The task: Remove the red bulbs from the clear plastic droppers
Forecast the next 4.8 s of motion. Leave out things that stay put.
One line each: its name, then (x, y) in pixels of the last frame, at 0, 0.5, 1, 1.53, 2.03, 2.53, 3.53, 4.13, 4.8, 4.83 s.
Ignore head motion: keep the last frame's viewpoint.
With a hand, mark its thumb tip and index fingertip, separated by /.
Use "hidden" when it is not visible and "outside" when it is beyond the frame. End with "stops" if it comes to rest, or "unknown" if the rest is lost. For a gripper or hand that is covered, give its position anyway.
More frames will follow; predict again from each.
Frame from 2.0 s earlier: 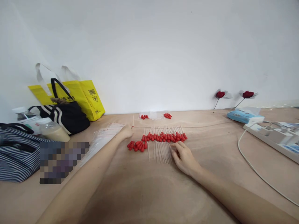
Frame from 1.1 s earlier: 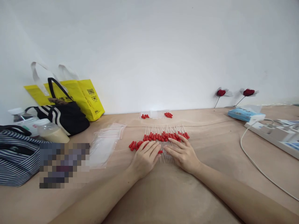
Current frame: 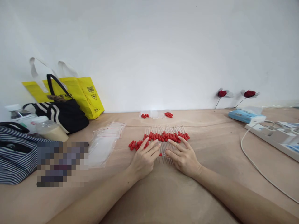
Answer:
clear dropper tube: (165, 154) (173, 143) (178, 148) (174, 152) hidden hidden hidden hidden hidden hidden
red dropper bulb: hidden hidden hidden hidden hidden (152, 130) (160, 154) (159, 156) (129, 135) (127, 134)
clear dropper tube: hidden hidden hidden hidden hidden (157, 124) (165, 154) (164, 156) (182, 144) (181, 144)
left hand: (155, 155)/(162, 153) (154, 151)/(157, 149) (134, 136)/(128, 137) (136, 134)/(134, 143) (153, 132)/(149, 136) (151, 134)/(149, 136) (158, 154)/(160, 152) (154, 154)/(160, 154) (128, 138)/(131, 134) (126, 138)/(129, 134)
right hand: (170, 154)/(165, 154) (178, 147)/(174, 142) (184, 149)/(179, 151) (176, 151)/(171, 152) (184, 143)/(182, 146) (182, 145)/(179, 144) (170, 154)/(164, 153) (170, 154)/(166, 155) (186, 148)/(180, 145) (187, 148)/(180, 145)

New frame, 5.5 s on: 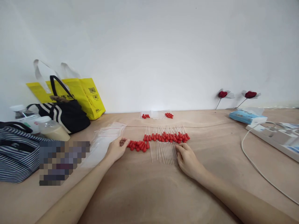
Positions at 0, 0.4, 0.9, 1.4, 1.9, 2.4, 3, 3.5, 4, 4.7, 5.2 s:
red dropper bulb: hidden hidden hidden (160, 133) (155, 151) (158, 154) (159, 159) (159, 158) (148, 145) (126, 144) hidden
clear dropper tube: hidden hidden hidden (161, 125) (162, 151) (163, 154) (164, 159) (164, 158) (177, 144) (179, 151) (178, 153)
left hand: (129, 140)/(128, 142) (158, 137)/(157, 138) (166, 135)/(166, 137) (159, 136)/(160, 132) (151, 155)/(151, 159) (156, 155)/(160, 151) (156, 158)/(159, 158) (152, 158)/(160, 159) (146, 147)/(148, 145) (128, 139)/(127, 141) (129, 137)/(128, 136)
right hand: (181, 153)/(173, 150) (182, 148)/(178, 148) (186, 145)/(181, 144) (185, 145)/(180, 141) (167, 153)/(160, 147) (171, 155)/(162, 152) (170, 159)/(164, 158) (172, 160)/(165, 159) (183, 146)/(179, 146) (184, 152)/(177, 149) (181, 150)/(175, 147)

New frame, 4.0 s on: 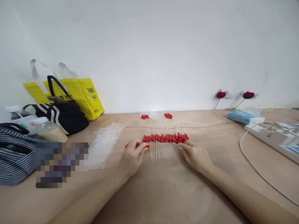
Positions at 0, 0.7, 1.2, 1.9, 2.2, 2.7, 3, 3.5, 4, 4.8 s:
red dropper bulb: (147, 146) (125, 145) hidden hidden hidden hidden hidden hidden hidden hidden
clear dropper tube: (177, 145) (178, 152) (178, 154) hidden hidden hidden hidden hidden hidden hidden
red dropper bulb: hidden hidden hidden (180, 135) (175, 141) (156, 149) (159, 156) (160, 156) (160, 158) (156, 154)
clear dropper tube: hidden hidden hidden hidden (166, 143) (165, 146) (165, 155) (165, 156) (165, 158) (174, 145)
left hand: (145, 148)/(148, 146) (127, 140)/(126, 142) (128, 138)/(127, 137) (142, 149)/(141, 152) (158, 148)/(160, 152) (159, 151)/(160, 150) (160, 156)/(161, 156) (159, 157)/(163, 151) (155, 157)/(161, 157) (150, 155)/(156, 154)
right hand: (182, 147)/(179, 146) (184, 153)/(177, 150) (181, 150)/(175, 148) (181, 134)/(182, 136) (173, 143)/(173, 142) (174, 151)/(171, 145) (169, 156)/(163, 152) (171, 156)/(162, 153) (171, 157)/(165, 158) (180, 150)/(175, 148)

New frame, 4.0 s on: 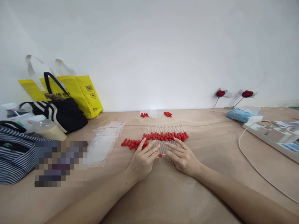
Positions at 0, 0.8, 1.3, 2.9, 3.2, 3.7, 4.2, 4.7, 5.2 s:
red dropper bulb: (160, 156) (155, 152) (125, 133) hidden hidden hidden hidden hidden hidden
clear dropper tube: (164, 156) (174, 143) (180, 146) hidden hidden hidden hidden hidden hidden
red dropper bulb: hidden hidden hidden hidden (140, 129) (159, 155) (160, 157) (159, 158) (148, 153)
clear dropper tube: hidden hidden hidden hidden (143, 123) (165, 155) (164, 158) (164, 158) (173, 148)
left hand: (155, 155)/(161, 155) (150, 153)/(156, 152) (125, 137)/(126, 132) unknown
right hand: (171, 155)/(165, 156) (180, 148)/(175, 146) (185, 148)/(180, 147) (184, 145)/(181, 146) (183, 144)/(180, 144) (168, 157)/(160, 152) (170, 159)/(162, 157) (171, 158)/(164, 158) (178, 151)/(173, 148)

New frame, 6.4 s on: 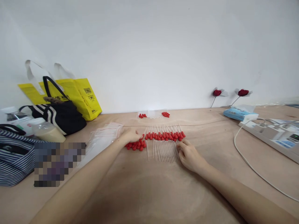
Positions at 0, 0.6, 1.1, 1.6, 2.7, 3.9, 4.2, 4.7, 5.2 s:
red dropper bulb: (142, 136) (137, 129) (146, 146) (155, 154) (156, 159) (122, 143) hidden hidden hidden
clear dropper tube: (145, 131) (140, 123) (155, 139) (161, 154) (161, 159) (177, 149) (175, 151) hidden hidden
red dropper bulb: hidden hidden hidden hidden hidden (147, 137) (147, 137) (143, 132) (139, 128)
clear dropper tube: hidden hidden hidden hidden hidden (148, 130) (148, 130) (144, 126) (141, 123)
left hand: (141, 137)/(138, 139) (140, 130)/(137, 134) (143, 147)/(143, 149) (152, 156)/(155, 156) (155, 158)/(156, 160) (124, 137)/(123, 139) (128, 137)/(128, 137) unknown
right hand: (184, 151)/(177, 151) (180, 149)/(174, 151) (180, 143)/(176, 144) (166, 155)/(160, 151) (167, 159)/(162, 158) (180, 148)/(174, 146) (179, 150)/(173, 148) (180, 149)/(174, 148) (182, 145)/(178, 145)

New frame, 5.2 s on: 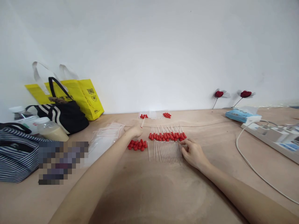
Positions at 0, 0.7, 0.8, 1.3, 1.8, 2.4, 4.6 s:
red dropper bulb: (141, 128) (159, 157) (158, 158) (159, 161) (140, 143) (126, 136) hidden
clear dropper tube: (143, 123) (163, 157) (163, 158) (163, 161) (175, 141) (183, 148) hidden
left hand: (143, 127)/(141, 126) (156, 157)/(157, 157) (157, 158)/(158, 155) (157, 161)/(158, 163) (138, 144)/(142, 141) (127, 139)/(124, 136) unknown
right hand: (183, 146)/(180, 146) (168, 157)/(161, 154) (168, 158)/(161, 155) (168, 162)/(163, 160) (181, 146)/(176, 141) (190, 151)/(181, 147) (181, 147)/(177, 144)

